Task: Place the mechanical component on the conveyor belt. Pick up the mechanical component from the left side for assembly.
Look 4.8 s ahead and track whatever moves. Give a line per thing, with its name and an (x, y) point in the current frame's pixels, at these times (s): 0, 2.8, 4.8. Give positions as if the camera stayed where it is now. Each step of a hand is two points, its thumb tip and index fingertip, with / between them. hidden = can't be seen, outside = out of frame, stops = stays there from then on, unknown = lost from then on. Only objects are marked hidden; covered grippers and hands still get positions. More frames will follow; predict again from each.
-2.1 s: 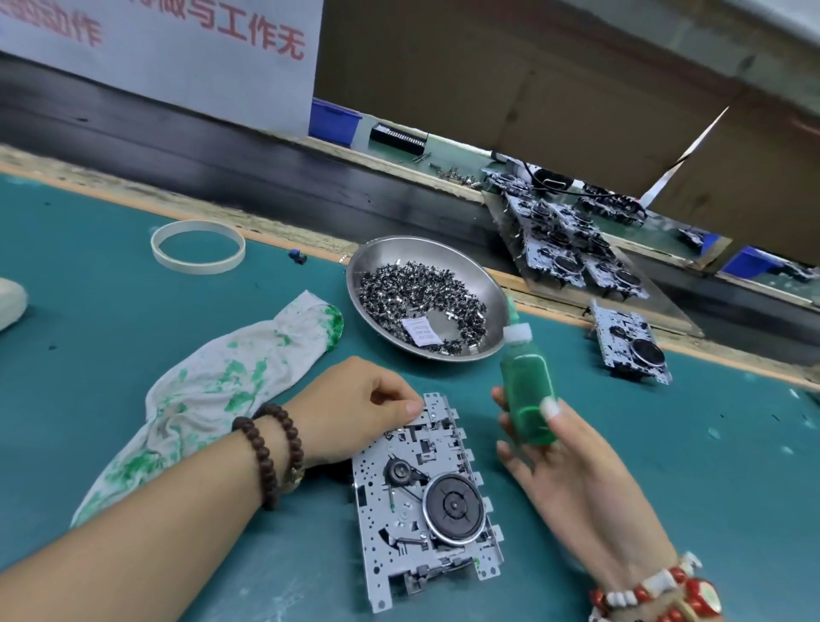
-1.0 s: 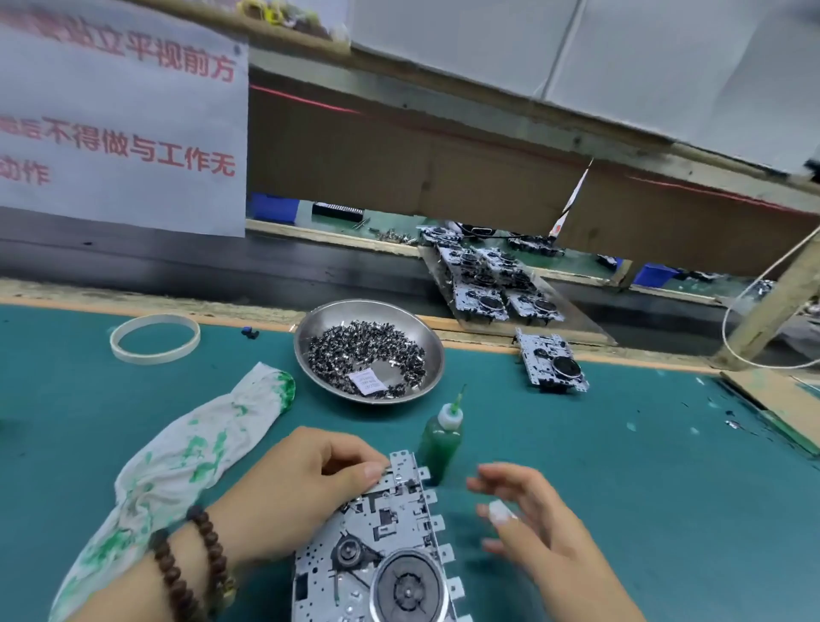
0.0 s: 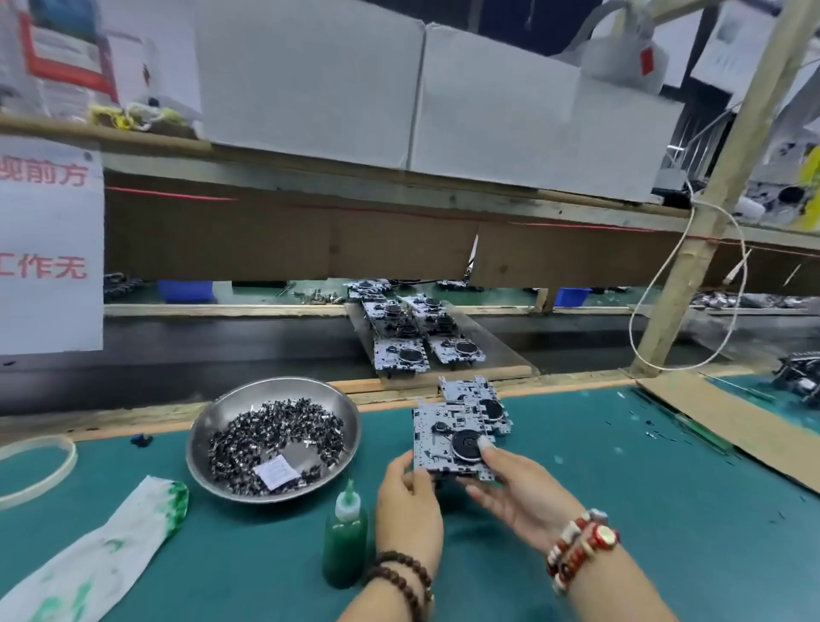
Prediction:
right hand: (470, 445)/(455, 453) outside unknown

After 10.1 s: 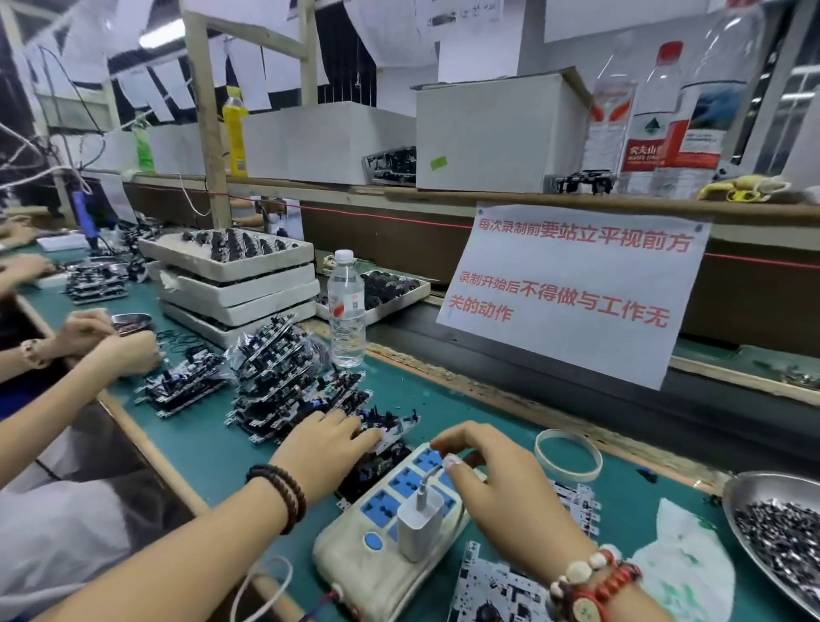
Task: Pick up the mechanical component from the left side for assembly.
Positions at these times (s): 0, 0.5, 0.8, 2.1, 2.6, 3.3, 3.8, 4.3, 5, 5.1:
metal cassette mechanism with black flywheel: (372, 440) (393, 373) (495, 392) hidden hidden (649, 559) (677, 587) (672, 576) hidden hidden
white rag with green stains: (685, 564) (685, 564) (685, 564) (685, 564) (685, 564) outside outside hidden hidden hidden
left hand: (326, 485)/(364, 455) (377, 358)/(381, 349) (468, 357)/(464, 356) unknown
right hand: (443, 442)/(425, 441) (463, 431)/(447, 419) (514, 389)/(536, 326) unknown

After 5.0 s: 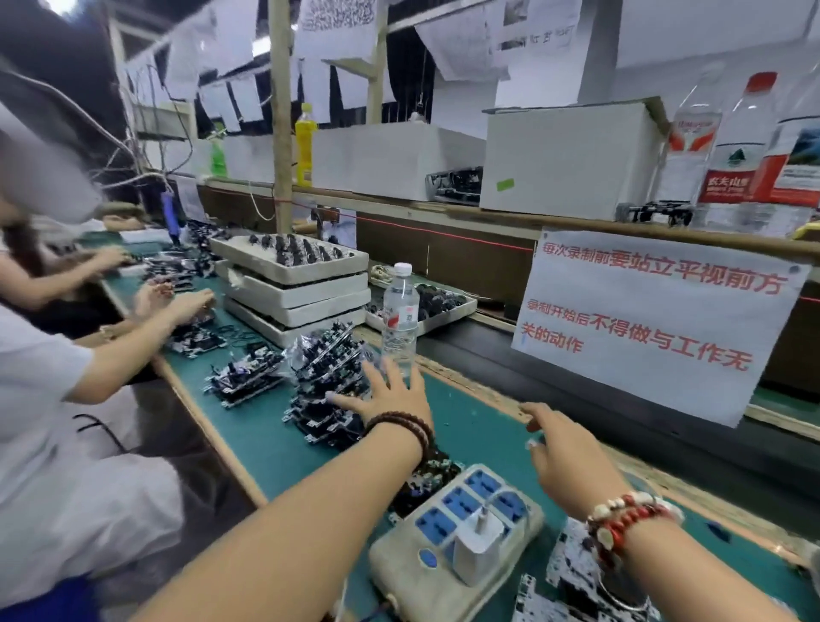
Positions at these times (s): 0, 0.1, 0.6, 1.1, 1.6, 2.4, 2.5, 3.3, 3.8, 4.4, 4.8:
metal cassette mechanism with black flywheel: hidden hidden (391, 404) (386, 384) (390, 369) (405, 392) (406, 390) (402, 364) (505, 407) (702, 470) outside
metal cassette mechanism with black flywheel: hidden hidden hidden hidden hidden hidden hidden (408, 340) (471, 366) (610, 426) (619, 496)
left hand: (421, 409)/(410, 357) (402, 429)/(391, 370) (384, 445)/(385, 378) (370, 406)/(376, 372) (370, 391)/(377, 355) (379, 404)/(428, 366) (383, 405)/(425, 365) (387, 347)/(421, 316) (485, 395)/(476, 342) (662, 454)/(598, 411) (620, 471)/(615, 456)
right hand: (528, 432)/(514, 396) (510, 429)/(502, 393) (439, 430)/(423, 395) (467, 434)/(451, 415) (481, 428)/(462, 410) (508, 452)/(489, 443) (503, 449)/(485, 438) (496, 450)/(477, 438) (519, 387)/(534, 372) (744, 462)/(716, 470) (807, 568)/outside

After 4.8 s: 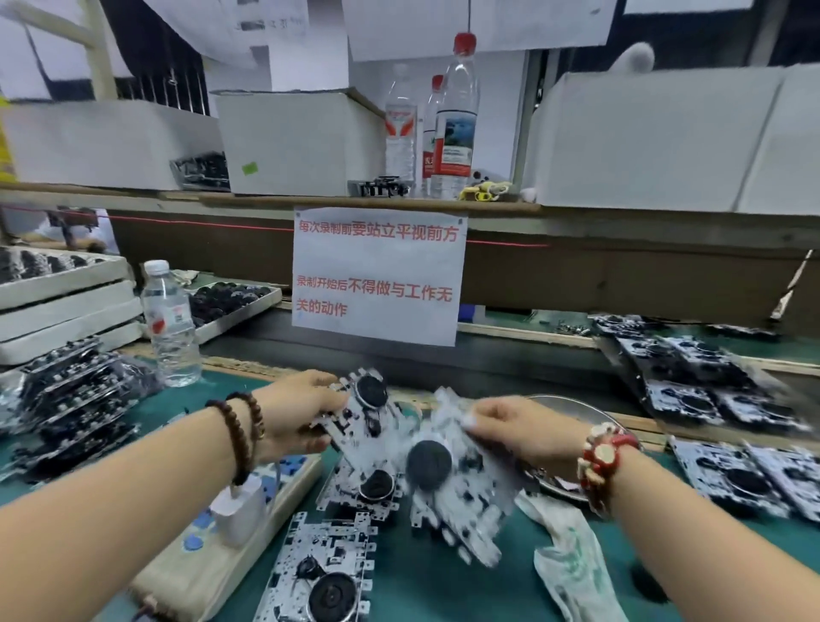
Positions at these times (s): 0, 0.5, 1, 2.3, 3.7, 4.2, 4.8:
metal cassette mechanism with black flywheel: (455, 477) (452, 529) (449, 585) stops
metal cassette mechanism with black flywheel: (365, 418) (331, 486) (321, 481) (364, 468) stops
metal cassette mechanism with black flywheel: (186, 463) (186, 463) (186, 463) (186, 463) (194, 453) (180, 379) (211, 324)
left hand: (350, 397)/(352, 387) (330, 423)/(334, 433) (338, 417)/(336, 420) (231, 351)/(228, 349) (154, 461)/(137, 453) (155, 381)/(153, 377) (195, 332)/(190, 330)

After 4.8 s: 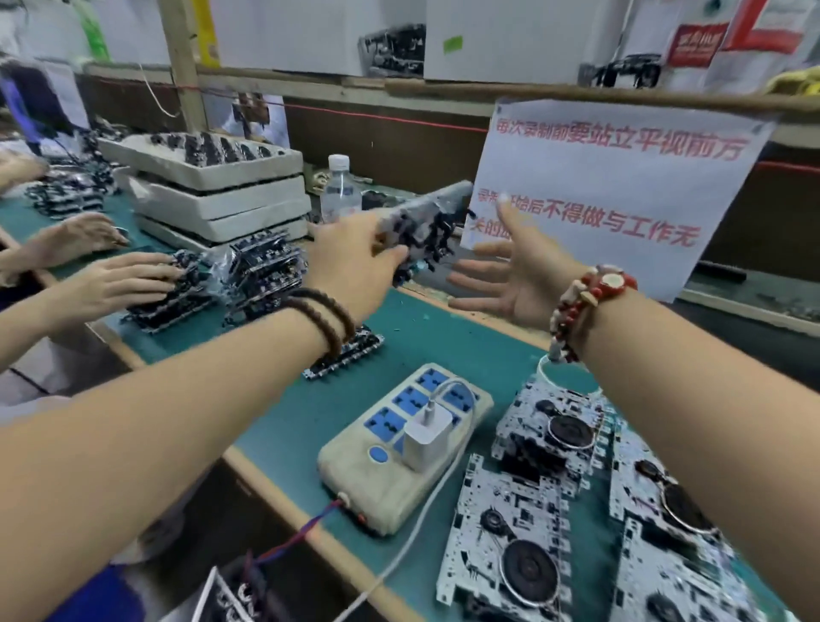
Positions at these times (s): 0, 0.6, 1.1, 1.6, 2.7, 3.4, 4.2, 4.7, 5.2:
metal cassette mechanism with black flywheel: (423, 231) (613, 370) (693, 478) (714, 468) (676, 414) (676, 472) stops
metal cassette mechanism with black flywheel: (346, 351) (346, 351) (346, 351) (346, 351) (346, 351) (344, 334) (374, 331) (469, 340) (591, 334)
left hand: (401, 237)/(394, 233) (485, 402)/(527, 332) (450, 309)/(445, 302) (459, 283)/(462, 280) (672, 416)/(657, 398) (369, 348)/(338, 307) (390, 346)/(355, 310) (487, 306)/(494, 335) (574, 339)/(557, 342)
right hand: (487, 201)/(462, 250) (655, 347)/(657, 357) (743, 454)/(746, 464) (709, 408)/(703, 434) (721, 400)/(719, 419) (581, 352)/(575, 348) (416, 323)/(411, 300) (527, 336)/(522, 322) (667, 287)/(656, 281)

